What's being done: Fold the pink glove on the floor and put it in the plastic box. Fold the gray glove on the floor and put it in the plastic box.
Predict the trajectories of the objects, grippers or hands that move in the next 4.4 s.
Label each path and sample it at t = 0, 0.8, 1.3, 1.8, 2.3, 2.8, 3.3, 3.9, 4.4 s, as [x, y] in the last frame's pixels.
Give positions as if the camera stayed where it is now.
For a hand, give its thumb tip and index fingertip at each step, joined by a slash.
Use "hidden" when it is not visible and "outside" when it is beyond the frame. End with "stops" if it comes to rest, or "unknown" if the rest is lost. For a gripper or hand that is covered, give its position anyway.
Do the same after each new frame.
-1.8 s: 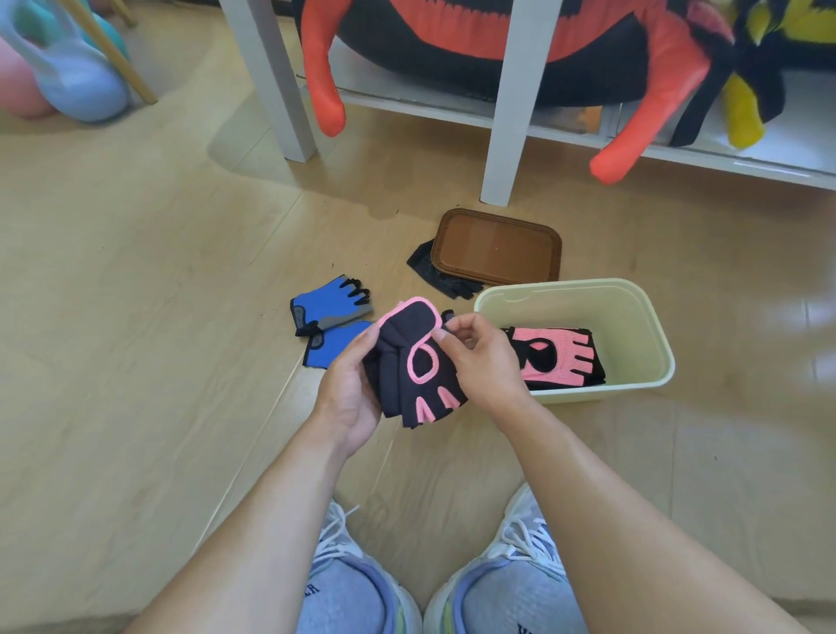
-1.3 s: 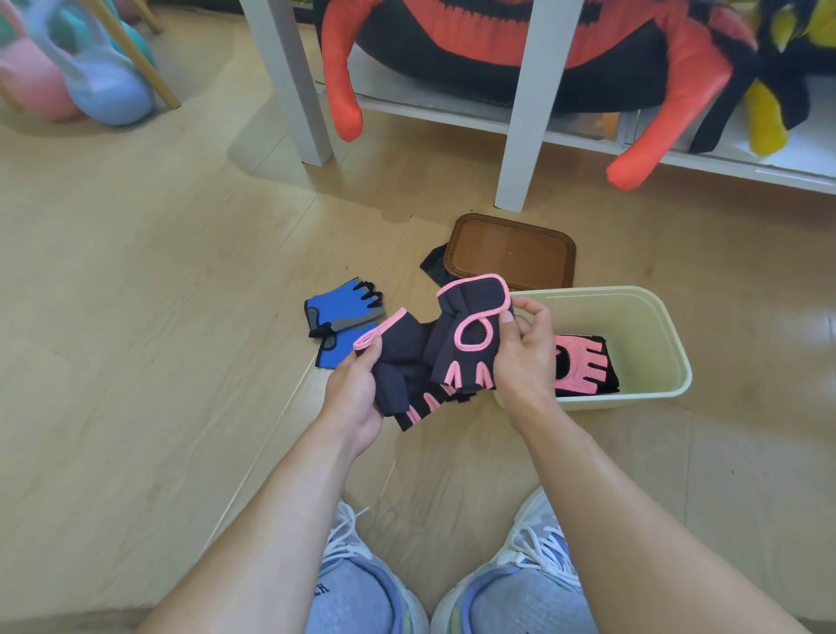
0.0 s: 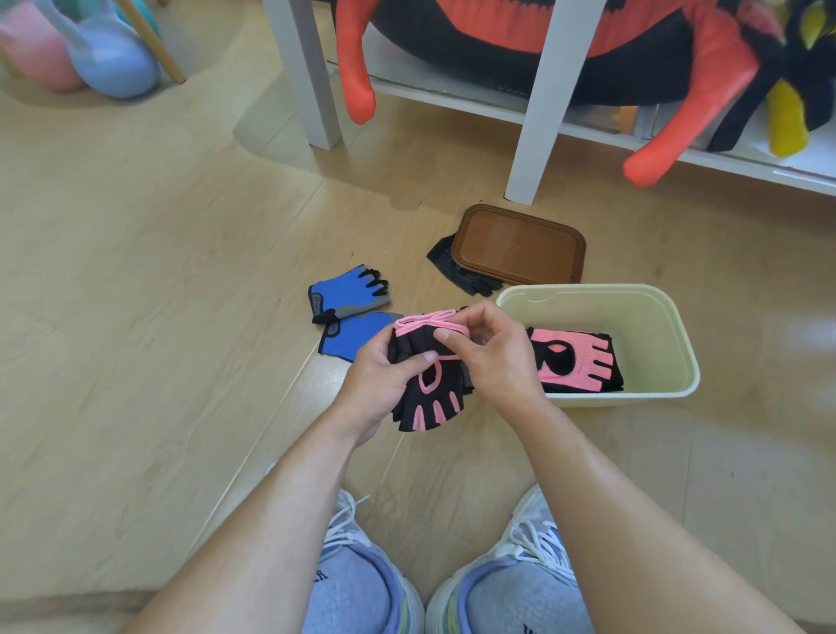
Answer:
black and pink fingerless gloves: [430, 371] [442, 360] [621, 278] [551, 344] [537, 365] [554, 360] [572, 356] [555, 357] [565, 347]
left hand: [432, 352]/[428, 326] [424, 349]/[418, 334] [484, 351]/[480, 324] [518, 397]/[517, 346] [517, 418]/[512, 347] [512, 409]/[510, 345] [518, 411]/[508, 343] [516, 411]/[508, 343] [459, 372]/[449, 338]
right hand: [441, 327]/[451, 327] [452, 327]/[459, 306] [637, 267]/[653, 267] [575, 340]/[570, 340] [527, 346]/[519, 328] [572, 351]/[594, 342] [602, 343]/[599, 349] [552, 371]/[567, 341] [576, 311]/[560, 281]

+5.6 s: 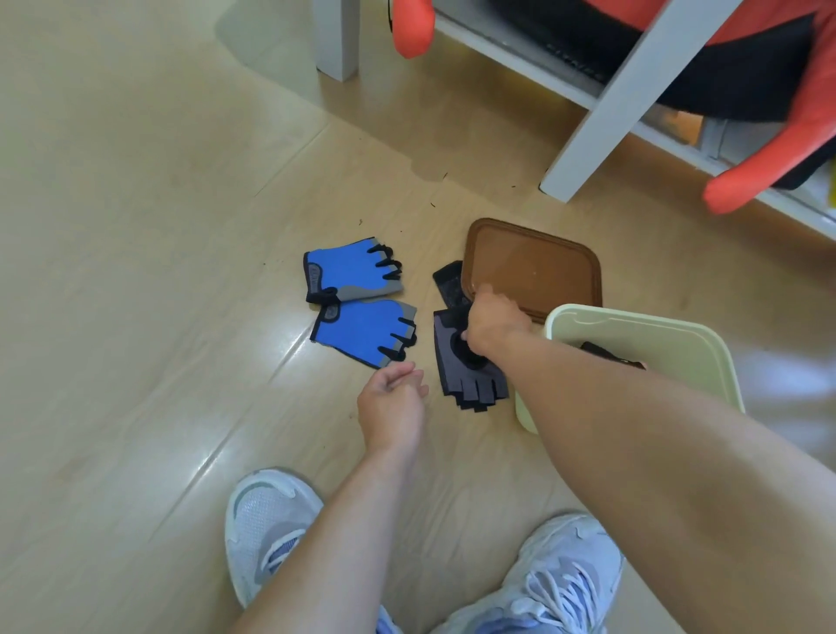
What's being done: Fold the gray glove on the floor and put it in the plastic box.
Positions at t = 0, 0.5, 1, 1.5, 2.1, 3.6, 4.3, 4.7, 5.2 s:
gray fingerless gloves: [468, 356] [479, 306] [510, 361] [575, 314] [528, 313] [535, 309] [515, 316] [540, 308] [542, 315]
left hand: [412, 378]/[416, 362] [414, 378]/[417, 365] [451, 334]/[458, 322] [525, 278]/[505, 272] [492, 261]/[498, 271] [495, 287]/[513, 280] [464, 325]/[470, 276] [469, 308]/[490, 286] [454, 248]/[514, 267]
right hand: [475, 334]/[487, 300] [493, 274]/[500, 258] [550, 333]/[532, 323] [627, 281]/[627, 324] [540, 278]/[564, 249] [547, 288]/[571, 254] [663, 257]/[666, 230] [585, 285]/[571, 261] [564, 290]/[552, 266]

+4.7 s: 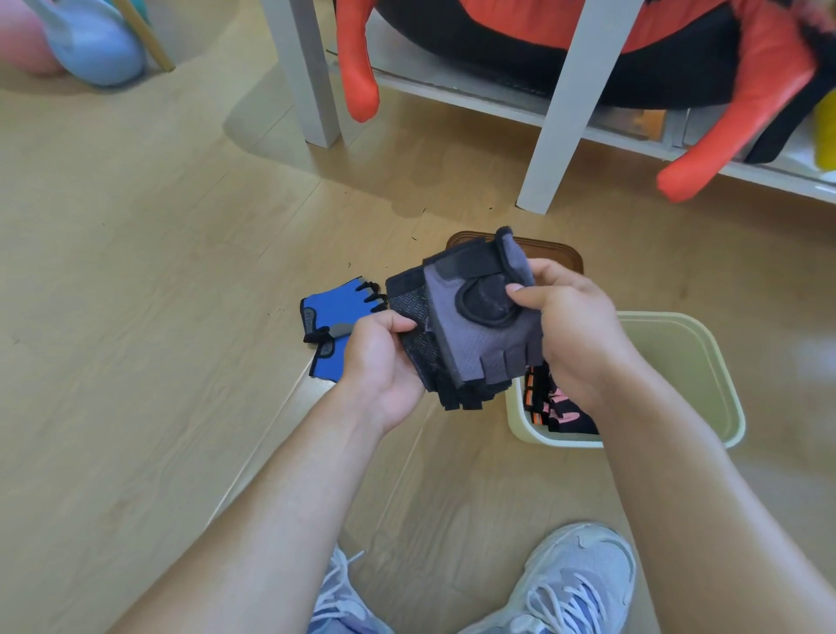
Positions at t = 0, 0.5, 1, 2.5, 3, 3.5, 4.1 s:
gray fingerless gloves: [468, 320] [467, 327] [466, 335] [437, 305] [461, 328] [476, 341] [635, 383]
left hand: [416, 329]/[435, 306] [392, 279]/[456, 286] [414, 270]/[468, 288] [416, 303]/[429, 291] [436, 314]/[449, 305] [452, 305]/[461, 303] [535, 411]/[510, 371]
right hand: [516, 293]/[498, 273] [493, 301]/[476, 281] [477, 298]/[463, 291] [462, 375]/[468, 336] [465, 323]/[471, 311] [471, 337]/[491, 331] [650, 349]/[631, 359]

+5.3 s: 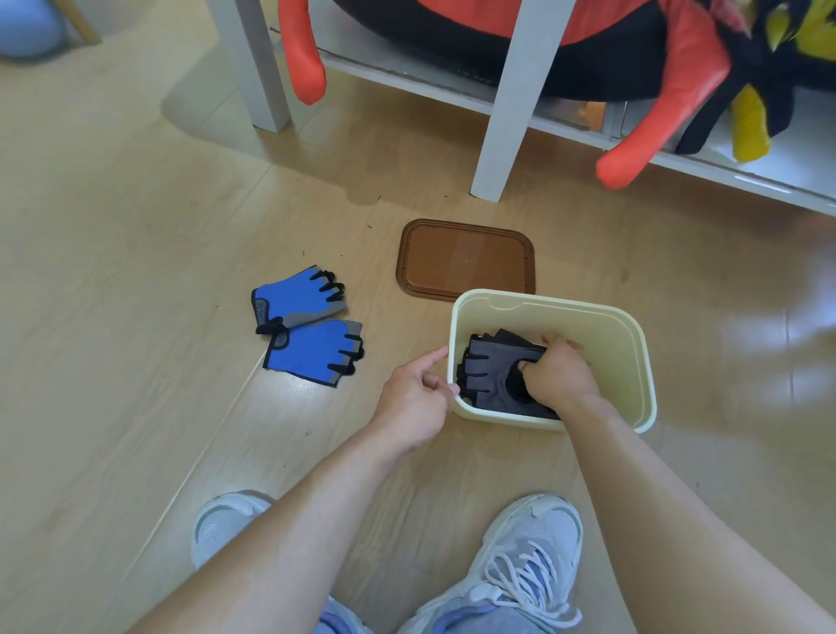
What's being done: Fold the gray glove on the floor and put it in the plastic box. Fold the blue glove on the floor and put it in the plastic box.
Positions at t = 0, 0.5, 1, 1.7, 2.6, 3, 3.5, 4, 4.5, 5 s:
blue fingerless gloves: [308, 327] [308, 327] [296, 326] [312, 324] [429, 301] [414, 326] [424, 304] [415, 317] [416, 321] [410, 302]
left hand: [456, 384]/[445, 342] [311, 373]/[311, 357] [272, 386]/[260, 383] [334, 305]/[352, 325] [357, 291]/[374, 288] [373, 299]/[386, 285] [342, 272]/[372, 280] [372, 268]/[402, 279] [376, 282]/[403, 285] [352, 277]/[369, 270]
right hand: [523, 363]/[543, 343] [369, 339]/[360, 300] [334, 349]/[306, 299] [336, 359]/[338, 350] [496, 277]/[485, 257] [418, 318]/[404, 304] [477, 283]/[472, 269] [417, 295]/[432, 277] [430, 292]/[452, 263] [450, 287]/[429, 273]

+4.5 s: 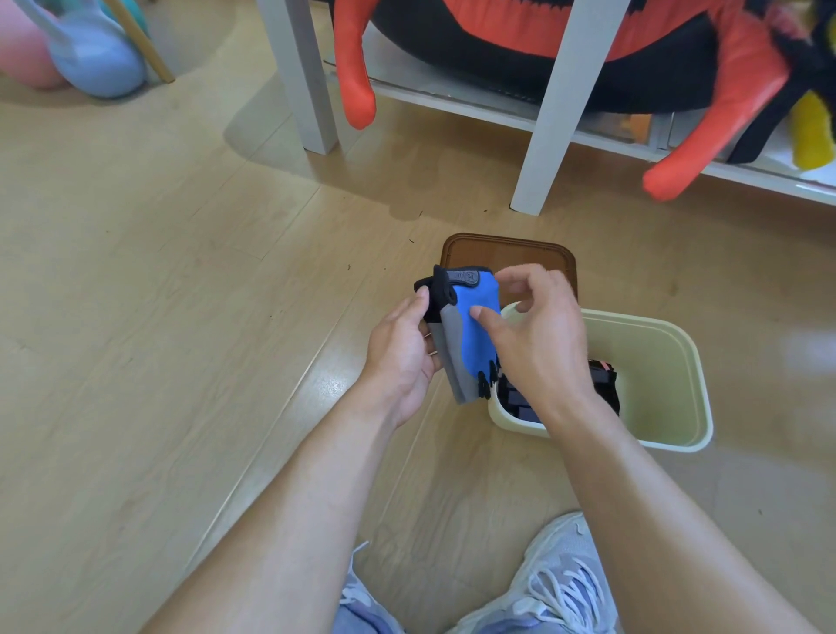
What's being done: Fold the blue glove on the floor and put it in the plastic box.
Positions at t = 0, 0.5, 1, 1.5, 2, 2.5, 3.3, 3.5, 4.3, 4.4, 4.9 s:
blue fingerless gloves: [464, 332] [457, 313] [449, 317] [454, 343] [463, 345] [478, 344] [571, 374] [558, 380] [513, 380] [435, 354] [435, 354]
cream plastic box: [601, 379] [601, 379] [601, 379] [601, 379] [601, 379] [601, 379] [592, 374] [593, 374] [558, 373] [548, 374] [465, 363]
left hand: [425, 294]/[449, 297] [402, 289]/[417, 283] [408, 290]/[426, 284] [439, 306]/[453, 303] [450, 304]/[457, 299] [471, 336]/[461, 319] [506, 383]/[488, 367] [499, 386]/[487, 366] [454, 366]/[460, 357] [444, 356]/[453, 349] [361, 325]/[363, 322]
right hand: [476, 304]/[498, 276] [497, 299]/[476, 286] [473, 300]/[472, 291] [478, 301]/[488, 285] [480, 295]/[488, 283] [485, 302]/[489, 294] [594, 363]/[583, 359] [574, 366]/[577, 363] [545, 365]/[558, 330] [542, 318]/[545, 296] [537, 314]/[524, 311]

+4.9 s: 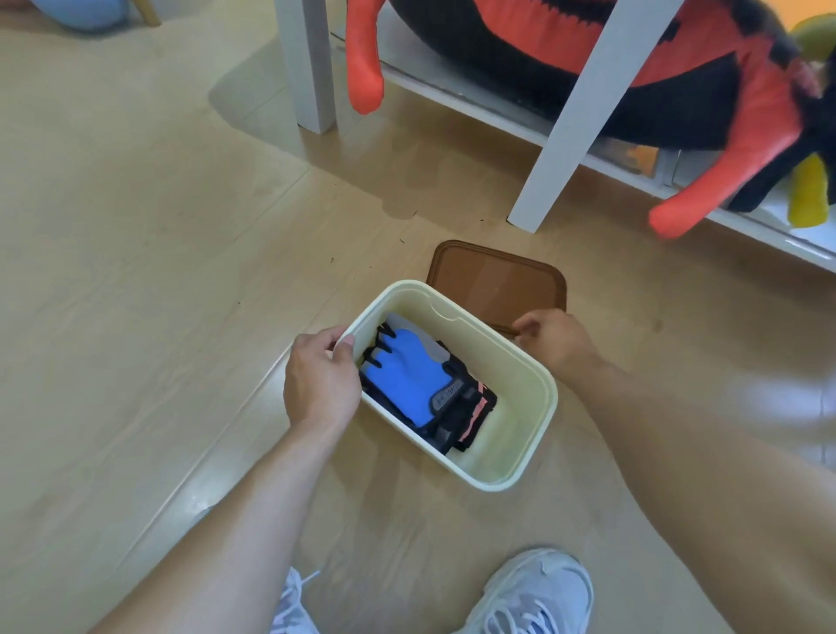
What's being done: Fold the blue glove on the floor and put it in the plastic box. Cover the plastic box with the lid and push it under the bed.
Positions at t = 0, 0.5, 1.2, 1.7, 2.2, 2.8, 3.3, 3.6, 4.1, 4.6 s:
cream plastic box: [447, 384] [448, 382] [482, 403] [482, 386] [485, 397] [501, 412] [501, 412] [501, 412] [500, 411] [526, 356]
brown plastic lid: [498, 285] [510, 292] [484, 293] [497, 370] [490, 374] [499, 385] [499, 383] [496, 382] [496, 384] [526, 321]
left hand: [339, 330]/[341, 325] [341, 326]/[344, 318] [348, 329]/[372, 325] [387, 348]/[388, 340] [397, 356]/[385, 350] [401, 373]/[401, 339] [468, 359]/[441, 302] [475, 364]/[440, 302] [418, 340]/[384, 324] [425, 313]/[423, 305]
right hand: [524, 337]/[511, 332] [536, 339]/[531, 342] [560, 251]/[561, 230] [533, 317]/[527, 306] [521, 317]/[519, 307] [531, 329]/[526, 317] [542, 339]/[535, 313] [537, 338]/[535, 312] [608, 355]/[595, 372] [623, 333]/[608, 374]

